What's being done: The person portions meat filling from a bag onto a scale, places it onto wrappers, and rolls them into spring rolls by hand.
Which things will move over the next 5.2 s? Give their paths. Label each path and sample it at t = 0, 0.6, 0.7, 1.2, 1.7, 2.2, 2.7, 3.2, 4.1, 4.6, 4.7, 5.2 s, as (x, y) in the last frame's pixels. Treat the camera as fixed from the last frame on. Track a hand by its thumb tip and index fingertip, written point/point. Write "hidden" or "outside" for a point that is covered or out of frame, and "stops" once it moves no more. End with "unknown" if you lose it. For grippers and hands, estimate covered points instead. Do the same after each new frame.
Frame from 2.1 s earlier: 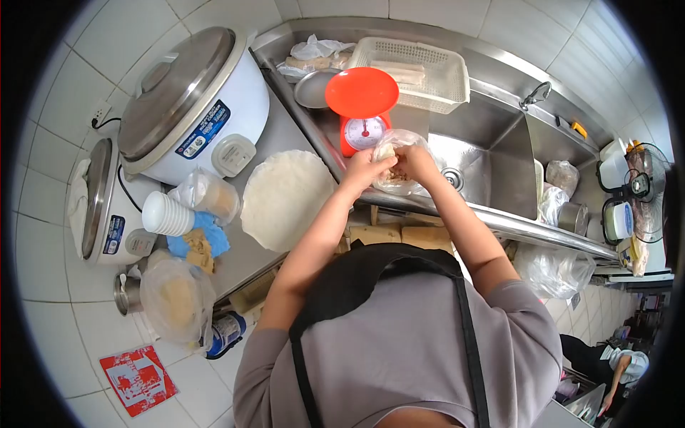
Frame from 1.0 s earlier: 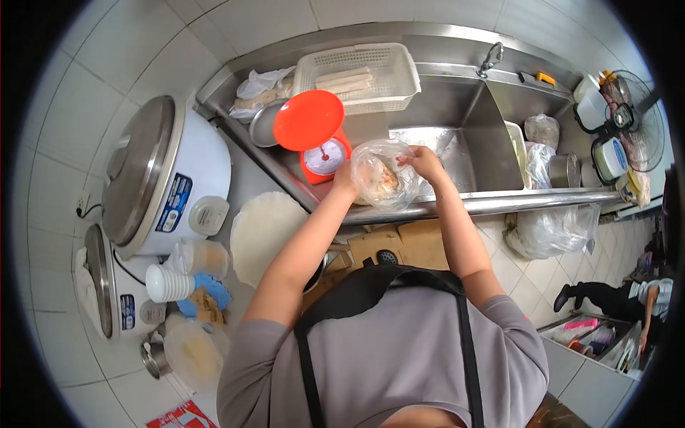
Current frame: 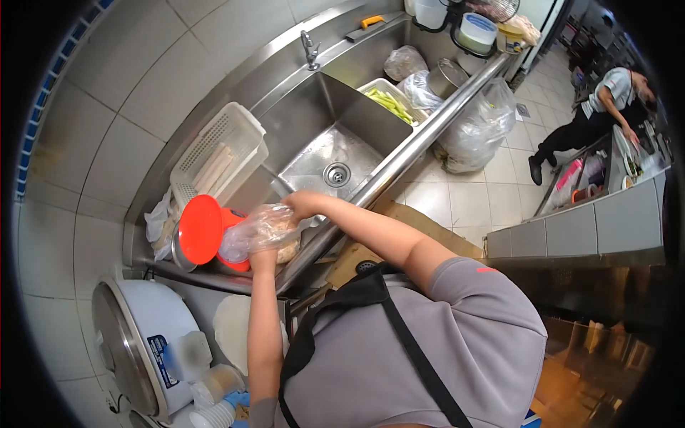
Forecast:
clear plastic bag of meat filling: (268, 231) (275, 231) (273, 233) (260, 235) (249, 242) (254, 258) (274, 221) (277, 221) (268, 230) (275, 229) (273, 228) (271, 240)
left hand: (277, 232)/(271, 223) (269, 229)/(262, 223) (272, 227)/(263, 220) (252, 243)/(244, 238) (234, 264)/(228, 256) (232, 275)/(226, 267) (267, 252)/(260, 251) (278, 251)/(257, 248) (283, 257)/(274, 254) (285, 260)/(270, 257) (280, 256)/(261, 252) (247, 251)/(228, 241)
right hand: (291, 231)/(283, 210) (294, 229)/(288, 215) (290, 225)/(290, 216) (258, 192)/(257, 194) (239, 189)/(242, 196) (261, 257)/(250, 261) (282, 237)/(276, 232) (283, 233)/(278, 234) (271, 239)/(266, 239) (273, 243)/(263, 240) (272, 243)/(263, 240) (273, 229)/(259, 236)

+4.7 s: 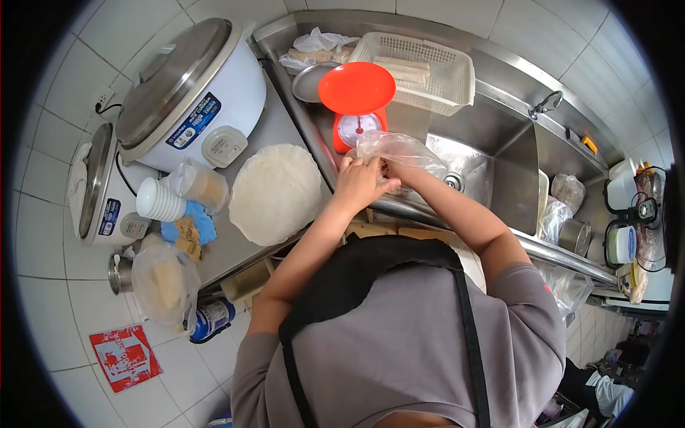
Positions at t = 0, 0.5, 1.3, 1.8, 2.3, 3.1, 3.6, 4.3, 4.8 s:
clear plastic bag of meat filling: (400, 158) (399, 164) (393, 162) stops
portion of pink minced meat: hidden (388, 151) (352, 89) (355, 88) (355, 88) (344, 92) (355, 88) stops
left hand: (389, 182)/(380, 161) (374, 147)/(371, 123) (372, 174)/(376, 163) (370, 166)/(365, 150) (368, 170)/(365, 156) (354, 176)/(351, 162) (355, 173)/(353, 159) (368, 163)/(369, 153) (349, 168)/(348, 158)
right hand: (378, 163)/(375, 153) (406, 161)/(391, 151) (355, 73)/(352, 63) (390, 152)/(387, 148) (399, 158)/(396, 153) (354, 84)/(352, 77) (368, 61)/(370, 59) (405, 147)/(398, 142) (378, 88)/(376, 82)

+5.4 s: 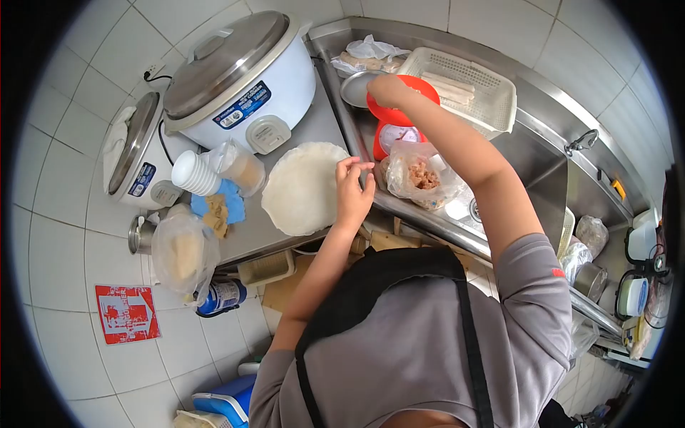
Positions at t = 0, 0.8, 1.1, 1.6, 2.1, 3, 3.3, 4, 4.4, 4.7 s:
portion of pink minced meat: (402, 99) (403, 100) (396, 101) (404, 100) (389, 104) (295, 186) (305, 184) (300, 188) (294, 190) (291, 192)
left hand: (370, 176)/(371, 166) (371, 175)/(372, 165) (373, 175)/(374, 167) (377, 170)/(378, 162) (308, 192)/(307, 183) (292, 188)/(291, 181) (306, 186)/(304, 180) (298, 187)/(298, 184) (294, 195)/(289, 180) (297, 202)/(293, 192)
right hand: (381, 99)/(381, 98) (389, 93)/(383, 90) (415, 115)/(413, 102) (429, 121)/(422, 111) (401, 115)/(380, 102) (304, 188)/(298, 180) (312, 185)/(307, 179) (301, 179)/(297, 162) (308, 202)/(299, 180) (300, 196)/(297, 189)

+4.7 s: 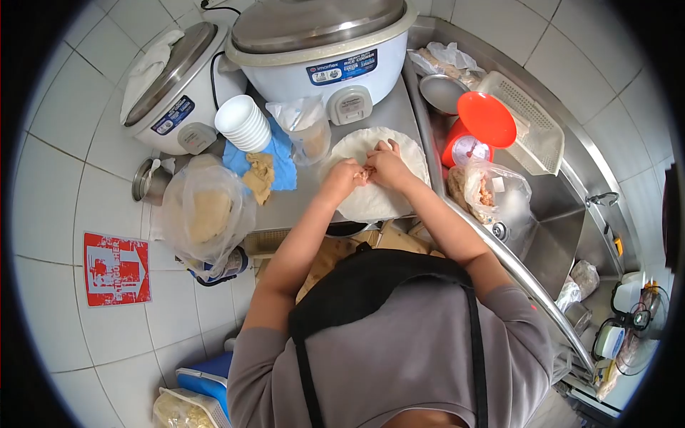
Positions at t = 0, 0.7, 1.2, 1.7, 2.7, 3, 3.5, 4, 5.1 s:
portion of pink minced meat: (363, 174) (356, 175) (351, 177) (348, 177) (382, 170) (389, 170) (392, 169) (393, 171) (359, 178)
left hand: (364, 185)/(363, 174) (354, 181)/(355, 156) (350, 183)/(350, 174) (346, 185)/(343, 169) (383, 181)/(383, 161) (390, 178)/(386, 153) (394, 179)/(391, 162) (403, 180)/(398, 156) (358, 186)/(354, 175)
right hand: (369, 180)/(367, 172) (362, 181)/(360, 173) (355, 183)/(352, 177) (354, 188)/(348, 172) (388, 180)/(383, 164) (396, 173)/(392, 159) (400, 176)/(396, 162) (408, 164)/(406, 158) (366, 179)/(363, 173)

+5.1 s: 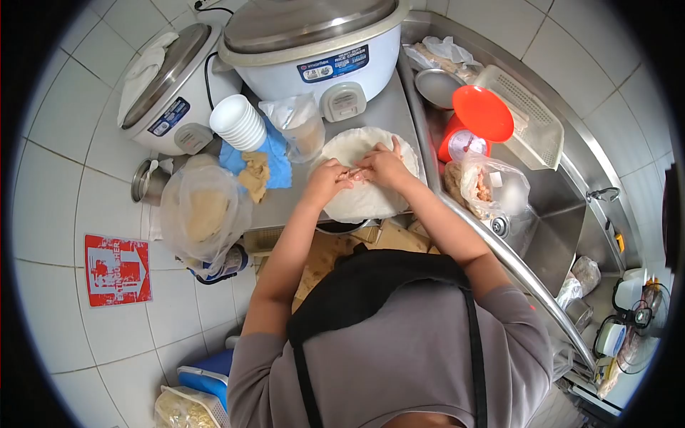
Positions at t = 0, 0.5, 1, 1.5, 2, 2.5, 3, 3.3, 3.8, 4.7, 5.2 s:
portion of pink minced meat: (353, 174) (350, 175) (343, 177) (371, 172) (377, 168) (369, 171) (377, 170) (364, 173) (353, 175) (363, 173) (369, 185)
left hand: (353, 182)/(348, 172) (342, 187)/(341, 172) (334, 190)/(332, 175) (378, 183)/(375, 157) (385, 172)/(384, 165) (397, 174)/(396, 160) (382, 178)/(382, 164) (368, 182)/(366, 165) (348, 185)/(347, 172) (347, 216)/(351, 203) (343, 198)/(342, 196)
right hand: (361, 176)/(358, 170) (366, 185)/(360, 171) (349, 187)/(345, 172) (384, 179)/(384, 166) (394, 176)/(391, 163) (400, 174)/(397, 163) (386, 173)/(384, 163) (372, 178)/(368, 165) (362, 185)/(354, 167) (403, 193)/(400, 172) (411, 194)/(402, 188)

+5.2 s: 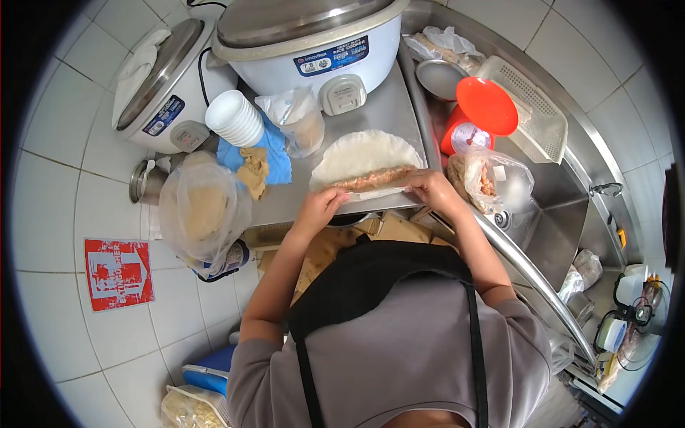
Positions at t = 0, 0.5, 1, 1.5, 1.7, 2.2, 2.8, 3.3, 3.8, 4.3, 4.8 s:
round white spring roll wrapper: (367, 167) (355, 157) (369, 156) (368, 160) (368, 161) (368, 161) (356, 164) (356, 164) (365, 162) (366, 161) (371, 161)
left hand: (344, 194)/(343, 191) (334, 139)/(330, 141) (345, 125)/(343, 138) (339, 123)/(349, 143) (343, 124)/(351, 143) (337, 125)/(351, 145) (322, 198)/(313, 196) (306, 196)/(308, 196) (346, 138)/(354, 136) (349, 142)/(359, 144) (352, 144)/(361, 142)
right hand: (414, 189)/(404, 183) (391, 143)/(383, 126) (345, 183)/(346, 174) (326, 200)/(327, 190) (325, 200)/(326, 193) (324, 196)/(314, 189) (370, 182)/(362, 170) (368, 179)/(365, 169) (342, 196)/(333, 183) (365, 192)/(360, 182) (345, 194)/(341, 189)

